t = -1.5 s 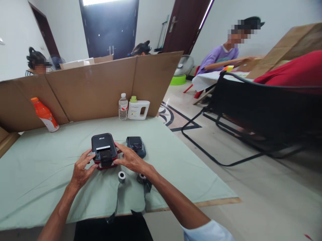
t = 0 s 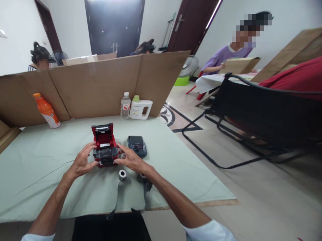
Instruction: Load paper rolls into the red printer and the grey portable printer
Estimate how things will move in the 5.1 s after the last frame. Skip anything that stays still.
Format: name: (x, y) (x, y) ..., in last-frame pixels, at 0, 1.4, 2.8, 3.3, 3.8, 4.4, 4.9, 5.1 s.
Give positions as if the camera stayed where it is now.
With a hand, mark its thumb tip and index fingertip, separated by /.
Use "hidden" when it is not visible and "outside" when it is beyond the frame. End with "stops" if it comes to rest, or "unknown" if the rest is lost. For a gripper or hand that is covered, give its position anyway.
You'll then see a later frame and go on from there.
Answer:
red printer with black lid: (105, 151) (107, 144) stops
paper roll with dark tail: (105, 152) (101, 138) (108, 163) (134, 164) (154, 165) (146, 164) (140, 162) (139, 161)
paper roll with dark tail: (122, 175) (122, 175) (122, 175) hidden hidden (134, 167) hidden hidden
paper roll with dark tail: (142, 177) (142, 177) (142, 177) (142, 177) (142, 177) (137, 173) (140, 173) (140, 174)
paper roll with dark tail: hidden (143, 166) (143, 166) (143, 166) (143, 166) (138, 164) (137, 165) (136, 165)
left hand: (96, 161)/(99, 148) (106, 143)/(105, 140) (101, 156)/(111, 157) (162, 168)/(167, 170) (144, 174)/(145, 155) (131, 174)/(134, 166) (137, 180)/(141, 167) (138, 177)/(141, 169)
right hand: (114, 161)/(110, 144) (101, 126)/(104, 131) (120, 144)/(117, 140) (172, 158)/(164, 158) (155, 167)/(151, 169) (138, 165)/(136, 168) (141, 164)/(137, 166) (141, 164)/(137, 166)

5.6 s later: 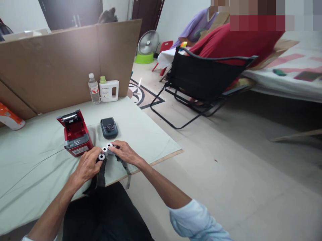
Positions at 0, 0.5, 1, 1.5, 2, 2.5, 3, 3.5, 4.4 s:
red printer with black lid: (77, 137) (77, 137) (77, 137) (74, 141) (66, 142) stops
paper roll with dark tail: (105, 150) (102, 153) (100, 155) (100, 155) (100, 155) (100, 155) (100, 155) (100, 155) hidden
left hand: (99, 161)/(104, 156) (95, 165)/(101, 156) (79, 154)/(84, 147) (74, 153)/(66, 138) (76, 169)/(64, 154) (79, 188)/(71, 170) (81, 190)/(75, 171) (69, 172)/(67, 158) (94, 161)/(98, 160)
right hand: (108, 146)/(109, 151) (108, 150)/(106, 152) (107, 148)/(105, 147) (95, 144)/(93, 140) (95, 149)/(94, 145) (110, 145)/(106, 143) (124, 157)/(120, 147) (131, 161)/(125, 150) (102, 163)/(96, 159)

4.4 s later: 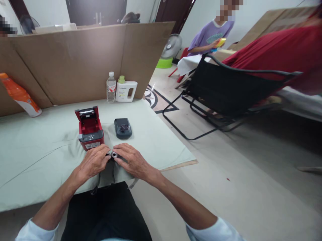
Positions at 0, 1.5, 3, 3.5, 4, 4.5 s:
paper roll with dark tail: (109, 154) (88, 135) (90, 133) (89, 134) (90, 133) hidden
left hand: (108, 155)/(111, 154) (82, 136)/(85, 131) (82, 131)/(88, 127) (77, 122)/(73, 112) (81, 137)/(80, 126) (82, 145)/(83, 132)
right hand: (116, 158)/(109, 153) (98, 144)/(91, 141) (96, 139)/(88, 138) (94, 143)/(89, 141) (93, 148)/(90, 146) (93, 147)/(91, 146)

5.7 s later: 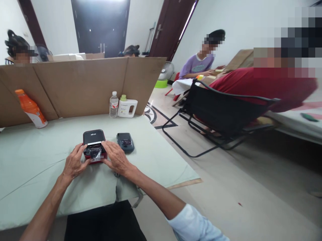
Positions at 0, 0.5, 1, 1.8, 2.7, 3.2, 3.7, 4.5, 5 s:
red printer with black lid: (95, 146) (95, 147) (95, 146) (96, 146) (55, 154) (57, 153) stops
left hand: (89, 158)/(87, 145) (89, 158)/(87, 144) (89, 159)/(87, 143) (92, 160)/(88, 143) (51, 166)/(44, 150) (78, 180)/(82, 166) (83, 187)/(82, 173) (96, 182)/(97, 167) (118, 171)/(118, 165)
right hand: (102, 158)/(99, 144) (103, 158)/(100, 142) (105, 159)/(102, 141) (103, 158)/(101, 144) (63, 165)/(64, 154) (116, 136)/(114, 128) (136, 147)/(134, 141) (127, 149)/(132, 135) (127, 150)/(132, 135)

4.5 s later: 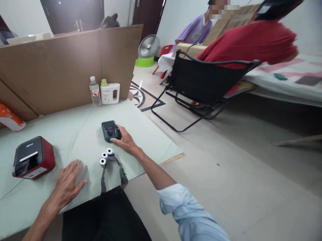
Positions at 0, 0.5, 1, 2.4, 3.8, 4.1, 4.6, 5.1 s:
grey portable printer: (111, 131) (111, 131) (111, 131) (81, 145) (82, 148) stops
left hand: (82, 179)/(83, 164) (102, 165)/(101, 158) (100, 152)/(99, 146) (79, 156)/(76, 144) (74, 154)/(78, 149) (74, 152)/(77, 148) (73, 147)/(76, 146) (75, 146)/(75, 140)
right hand: (112, 139)/(115, 124) (112, 140)/(115, 125) (111, 141)/(115, 125) (89, 144)/(87, 139) (91, 151)/(87, 142) (91, 152)/(87, 142) (91, 153)/(87, 141) (91, 154)/(86, 140)

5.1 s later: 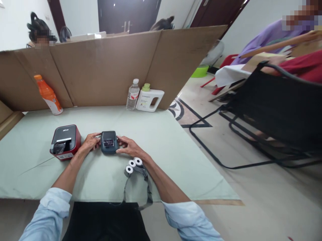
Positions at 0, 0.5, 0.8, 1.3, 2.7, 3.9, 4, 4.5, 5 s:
thin dark paper roll: hidden hidden hidden hidden hidden (107, 135) (107, 134) (144, 147) (152, 158)
left hand: (101, 139)/(101, 134) (101, 139)/(101, 132) (101, 140)/(101, 132) (101, 140)/(102, 132) (102, 129)/(102, 131) (106, 139)/(106, 136) (105, 137)/(105, 135) (140, 144)/(147, 147) (141, 155)/(147, 149)
right hand: (116, 152)/(113, 137) (116, 152)/(113, 136) (115, 152)/(113, 137) (115, 151)/(113, 137) (115, 151)/(113, 135) (107, 128)/(109, 132) (108, 127)/(109, 131) (161, 157)/(161, 161) (159, 181)/(158, 184)

